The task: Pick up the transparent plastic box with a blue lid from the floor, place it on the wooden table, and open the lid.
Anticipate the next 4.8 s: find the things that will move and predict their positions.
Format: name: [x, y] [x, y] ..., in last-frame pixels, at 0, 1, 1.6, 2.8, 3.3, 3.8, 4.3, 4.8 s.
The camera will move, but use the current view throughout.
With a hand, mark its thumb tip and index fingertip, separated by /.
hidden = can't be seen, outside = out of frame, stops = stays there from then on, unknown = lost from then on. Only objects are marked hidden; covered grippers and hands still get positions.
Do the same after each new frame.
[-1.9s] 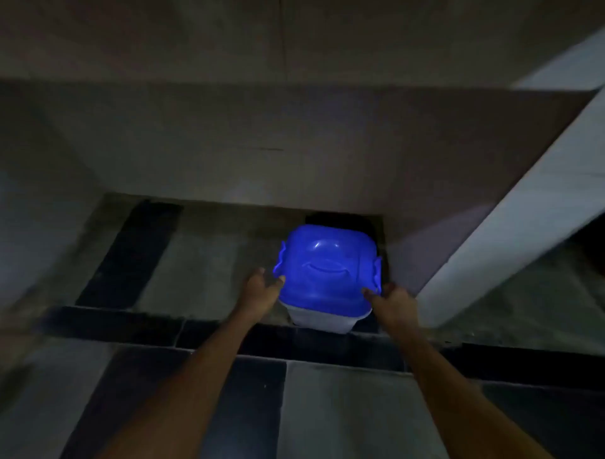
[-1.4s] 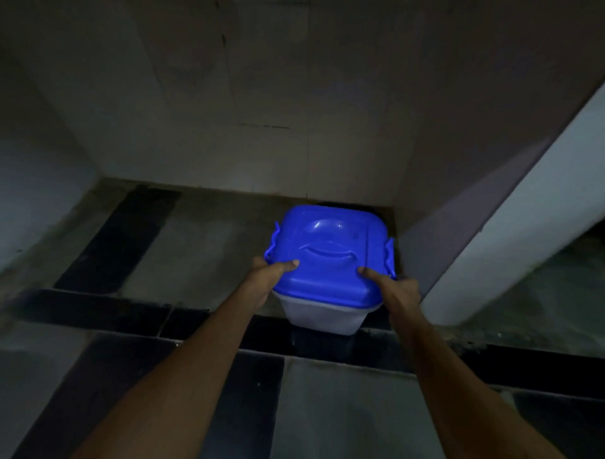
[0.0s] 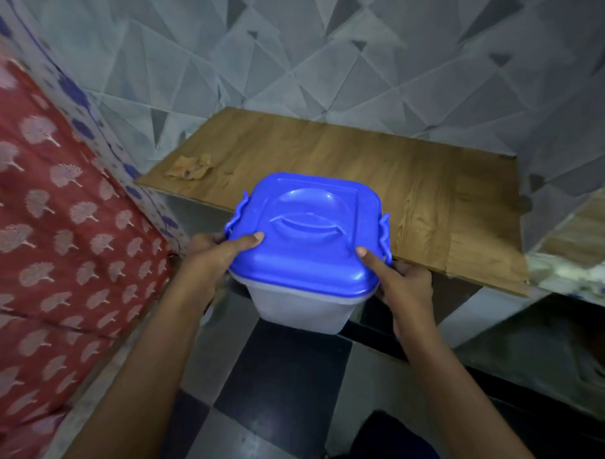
transparent plastic box: [302, 303] [394, 142] [378, 129] [379, 140] [382, 141] [381, 145] [386, 114] [386, 114]
blue plastic lid: [308, 232] [401, 96] [390, 85] [390, 97] [393, 96] [394, 99] [390, 85] [414, 53]
left hand: [264, 236]/[250, 241] [367, 108]/[356, 117] [361, 99]/[354, 107] [367, 78]/[353, 82] [361, 76]/[351, 80] [349, 98]/[352, 109] [357, 74]/[363, 88] [381, 26]/[375, 38]
right hand: [358, 255]/[368, 270] [432, 108]/[436, 132] [425, 101]/[425, 118] [443, 100]/[438, 107] [454, 96]/[441, 107] [443, 96]/[433, 101] [434, 86]/[429, 96] [466, 76]/[463, 75]

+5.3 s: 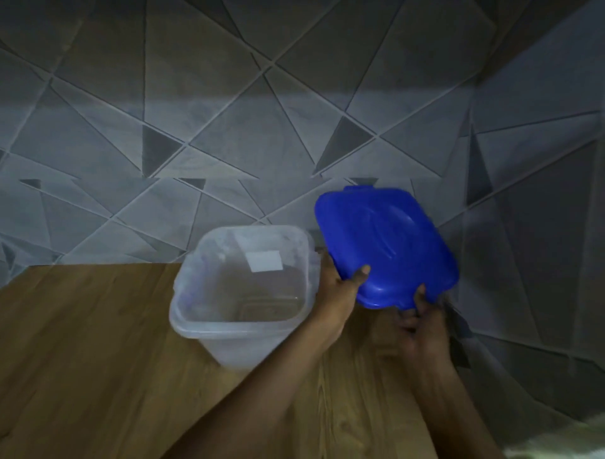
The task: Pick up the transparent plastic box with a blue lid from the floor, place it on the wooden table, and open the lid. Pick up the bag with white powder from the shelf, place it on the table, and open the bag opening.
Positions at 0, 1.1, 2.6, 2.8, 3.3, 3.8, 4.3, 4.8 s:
blue plastic lid: [386, 246] [388, 315] outside hidden hidden hidden hidden hidden
left hand: [370, 267]/[346, 249] [361, 350]/[343, 327] outside outside outside outside unknown
right hand: [417, 284]/[410, 280] [384, 356]/[385, 368] outside outside outside outside outside outside

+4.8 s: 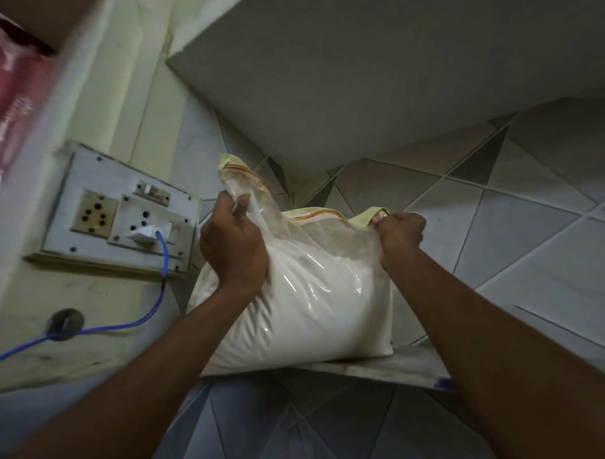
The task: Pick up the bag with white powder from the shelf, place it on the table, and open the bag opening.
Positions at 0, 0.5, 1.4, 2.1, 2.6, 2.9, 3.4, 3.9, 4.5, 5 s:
clear zip bag of white powder: [302, 289] [256, 284] hidden outside outside outside outside outside outside outside
left hand: [239, 193]/[243, 214] [119, 44]/[129, 103] outside outside outside outside outside outside outside outside
right hand: [376, 218]/[387, 213] [372, 177]/[382, 168] outside outside outside outside outside outside outside outside

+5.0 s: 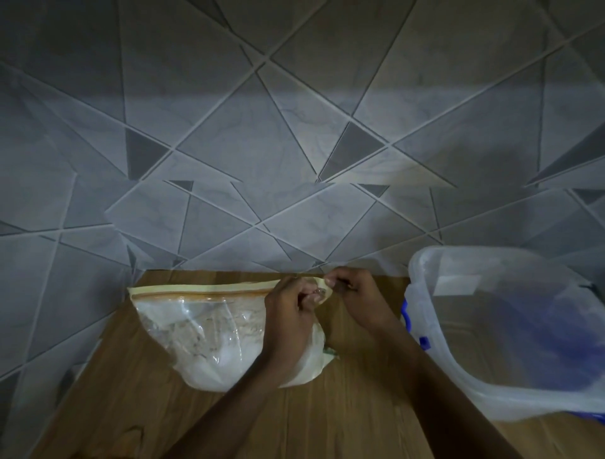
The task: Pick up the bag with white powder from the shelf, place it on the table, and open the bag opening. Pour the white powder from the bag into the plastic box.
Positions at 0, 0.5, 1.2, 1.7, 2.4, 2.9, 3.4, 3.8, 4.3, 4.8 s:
clear zip bag of white powder: [234, 333] [235, 335] [252, 339] [238, 340] [217, 343] [217, 345] [233, 338] [213, 317] [201, 324] [286, 259]
left hand: [314, 297]/[319, 289] [293, 299]/[303, 300] [228, 310]/[242, 300] [190, 320]/[202, 307] [109, 309]/[117, 307] [121, 313]/[130, 318] [171, 358]/[179, 359] [150, 326]/[164, 320] unknown
right hand: [329, 284]/[321, 284] [335, 286]/[325, 281] [318, 291]/[314, 284] [271, 298]/[268, 286] [216, 312]/[217, 291] [201, 311]/[202, 292] [216, 304]/[218, 306] [211, 270]/[212, 270] [210, 224]/[213, 228] [367, 173]/[388, 199]

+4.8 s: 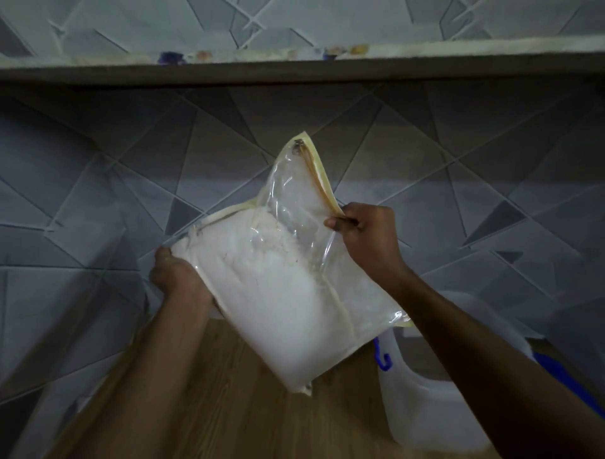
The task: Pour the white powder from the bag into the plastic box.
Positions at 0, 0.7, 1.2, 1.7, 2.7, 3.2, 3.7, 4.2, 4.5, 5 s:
clear zip bag of white powder: [284, 274] [344, 269] [352, 263] [356, 262] [366, 265] [377, 260] [376, 256] [380, 252] [378, 252] [382, 248]
left hand: [169, 242]/[185, 243] [218, 220]/[232, 221] [232, 199]/[238, 201] [236, 202]/[236, 210] [247, 199]/[244, 199] [263, 167]/[259, 183] [263, 162]/[258, 177] [262, 153]/[260, 169] [273, 141]/[271, 160] [280, 134]/[277, 155]
right hand: [329, 219]/[339, 231] [387, 212]/[401, 226] [398, 210]/[403, 219] [402, 210]/[425, 227] [415, 220]/[423, 231] [423, 221]/[431, 229] [422, 222]/[428, 225] [430, 215]/[436, 223] [432, 222]/[439, 227] [434, 219]/[438, 222]

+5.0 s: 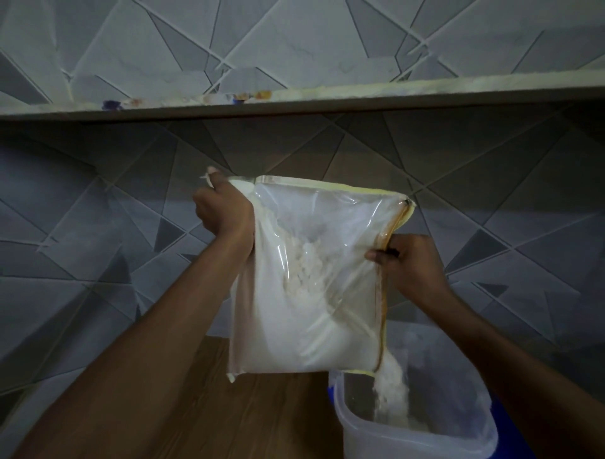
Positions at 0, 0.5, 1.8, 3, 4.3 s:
clear zip bag of white powder: [310, 277] [317, 272] [326, 269] [322, 275] [340, 270]
left hand: [206, 168]/[214, 185] [218, 154]/[230, 176] [233, 151]/[242, 174] [240, 144]/[254, 170] [250, 140]/[269, 172]
right hand: [368, 249]/[375, 252] [379, 246]/[385, 245] [391, 253]/[400, 263] [380, 264]/[398, 273] [411, 260]/[415, 263]

